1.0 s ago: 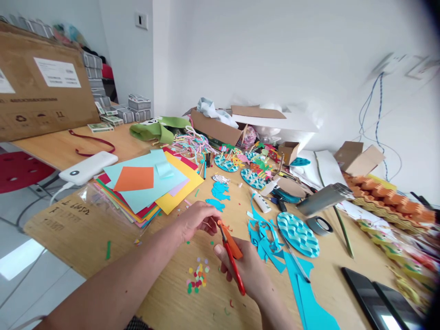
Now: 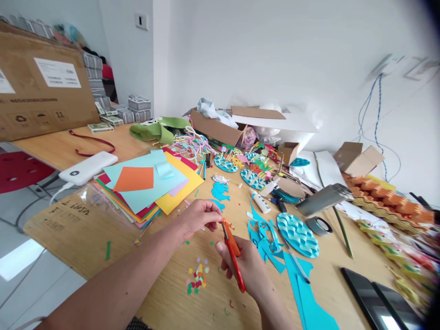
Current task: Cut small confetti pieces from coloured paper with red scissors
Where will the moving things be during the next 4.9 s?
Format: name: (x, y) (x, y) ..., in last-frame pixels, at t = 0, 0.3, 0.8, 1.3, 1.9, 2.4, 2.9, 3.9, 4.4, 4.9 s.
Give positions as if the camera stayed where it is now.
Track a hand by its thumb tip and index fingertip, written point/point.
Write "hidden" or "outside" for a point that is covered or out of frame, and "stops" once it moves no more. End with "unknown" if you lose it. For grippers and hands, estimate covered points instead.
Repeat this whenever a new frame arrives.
red scissors: (233, 258) (233, 257) (233, 257) (238, 255) (240, 254) stops
orange paper strip: (232, 240) (230, 237) (230, 237) (219, 207) (229, 218) (231, 225) (228, 232) (231, 227) stops
left hand: (223, 218)/(221, 219) (224, 215)/(222, 216) (224, 216)/(222, 219) (218, 202)/(216, 204) (228, 213)/(225, 217) (229, 218)/(226, 221) (228, 219)/(227, 222) (228, 221)/(226, 220) (229, 223)/(227, 223) (229, 225)/(226, 226)
right hand: (214, 245)/(224, 257) (215, 244)/(224, 258) (214, 243)/(225, 257) (219, 239)/(225, 258) (222, 236)/(223, 257) (224, 234)/(224, 255) (224, 236)/(229, 261) (220, 237)/(228, 257) (226, 233)/(225, 254) (224, 234)/(224, 255)

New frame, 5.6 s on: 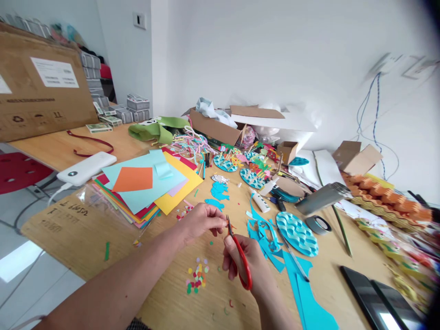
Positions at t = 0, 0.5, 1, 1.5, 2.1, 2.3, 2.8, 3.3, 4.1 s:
red scissors: (241, 252) (240, 251) (240, 252) (239, 252) (239, 251) (239, 251) (239, 252) (251, 247) (256, 244)
orange paper strip: (229, 226) (228, 227) (228, 229) (225, 230) (222, 232) (221, 232) (223, 230) (230, 231) (231, 231)
left hand: (228, 223)/(226, 225) (228, 224)/(226, 224) (227, 225)/(225, 225) (226, 227)/(224, 226) (227, 224)/(225, 226) (226, 224)/(225, 225) (227, 223)/(225, 224) (236, 231)/(228, 232) (234, 231)/(229, 234)
right hand: (222, 234)/(225, 255) (222, 233)/(225, 254) (219, 238)/(225, 256) (219, 238)/(226, 256) (220, 235)/(225, 255) (220, 235)/(225, 256) (219, 237)/(228, 255) (234, 230)/(238, 229) (233, 229)/(240, 232)

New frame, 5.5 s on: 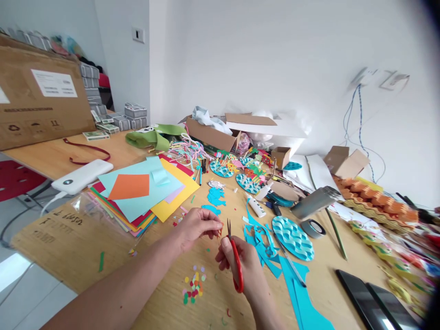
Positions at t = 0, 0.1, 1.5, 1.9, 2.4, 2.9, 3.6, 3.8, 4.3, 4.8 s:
red scissors: (236, 255) (235, 255) (233, 256) (233, 257) (254, 247) (257, 251) (249, 252) (250, 251) (247, 251) (246, 251)
orange paper strip: (219, 233) (219, 232) (220, 236) (218, 238) (223, 239) (225, 234) (227, 227) (228, 225) (225, 243) (224, 247)
left hand: (224, 226)/(221, 226) (224, 226)/(221, 227) (224, 230)/(222, 230) (223, 230)/(222, 230) (225, 242)/(224, 241) (199, 271)/(208, 284) (222, 229)/(231, 221) (223, 227)/(232, 218) (225, 233)/(227, 216) (225, 223)/(223, 218)
right hand: (220, 238)/(221, 255) (218, 239)/(219, 258) (216, 239)/(220, 260) (215, 240)/(221, 262) (234, 232)/(238, 239) (238, 230)/(240, 242) (228, 234)/(234, 238) (231, 235)/(238, 231) (228, 236)/(233, 237) (226, 238)/(231, 240)

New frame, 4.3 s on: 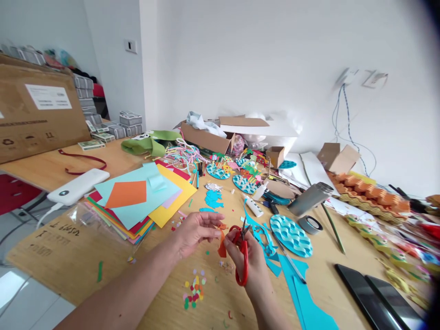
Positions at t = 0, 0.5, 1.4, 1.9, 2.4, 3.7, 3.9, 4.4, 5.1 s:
red scissors: (244, 250) (243, 251) (236, 254) (255, 245) (254, 246) (246, 246) (245, 246) (241, 245) (229, 251)
orange paper strip: (222, 244) (221, 248) (222, 249) (227, 237) (223, 215) (219, 222) (217, 224) (213, 231) (217, 223)
left hand: (222, 234)/(224, 218) (221, 224)/(220, 220) (225, 234)/(226, 228) (226, 234)/(224, 229) (223, 229)/(220, 227) (228, 229)/(228, 235) (226, 230)/(226, 231) (224, 234)/(223, 234) (220, 222)/(220, 223)
right hand: (225, 237)/(230, 238) (223, 240)/(228, 241) (224, 240)/(228, 247) (234, 232)/(240, 233) (236, 229)/(240, 231) (232, 229)/(236, 234) (229, 230)/(233, 232) (229, 231)/(232, 237) (217, 240)/(228, 255)

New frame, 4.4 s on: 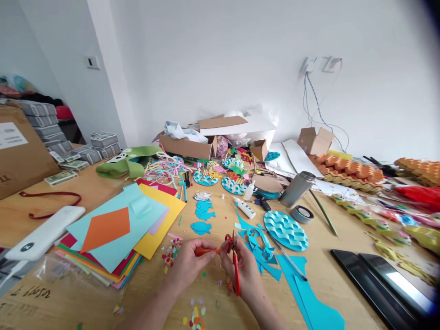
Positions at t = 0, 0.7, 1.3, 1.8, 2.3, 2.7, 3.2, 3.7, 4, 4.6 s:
red scissors: (235, 262) (224, 272) stops
orange paper strip: (205, 251) (207, 244) (206, 255) (204, 258) (204, 260) (204, 259) (204, 259) (203, 259) stops
left hand: (217, 252)/(217, 252) (209, 242)/(209, 242) (213, 248)/(213, 247) (213, 247)/(211, 252) stops
right hand: (221, 249)/(224, 254) (210, 262)/(224, 275) (206, 264)/(216, 278) (206, 264)/(215, 284) (209, 262)/(214, 281) (207, 262)/(215, 283) stops

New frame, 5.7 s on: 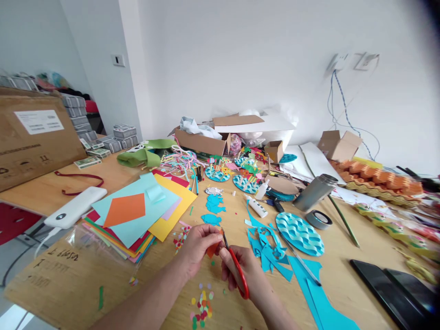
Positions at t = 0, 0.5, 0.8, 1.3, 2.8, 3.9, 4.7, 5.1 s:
orange paper strip: (213, 248) (213, 249) (213, 249) (211, 249) (216, 244) (215, 232) (220, 230) (212, 233)
left hand: (224, 236)/(221, 240) (224, 237)/(221, 241) (224, 237)/(222, 241) (224, 238)/(221, 239) (222, 239)/(220, 240) (208, 216)/(219, 228) (212, 221)/(224, 234) (225, 237)/(221, 239)
right hand: (216, 251)/(224, 270) (216, 251)/(225, 269) (216, 251)/(225, 270) (216, 251)/(224, 269) (217, 251)/(223, 268) (224, 241)/(227, 266) (224, 240)/(227, 262) (216, 248)/(226, 266)

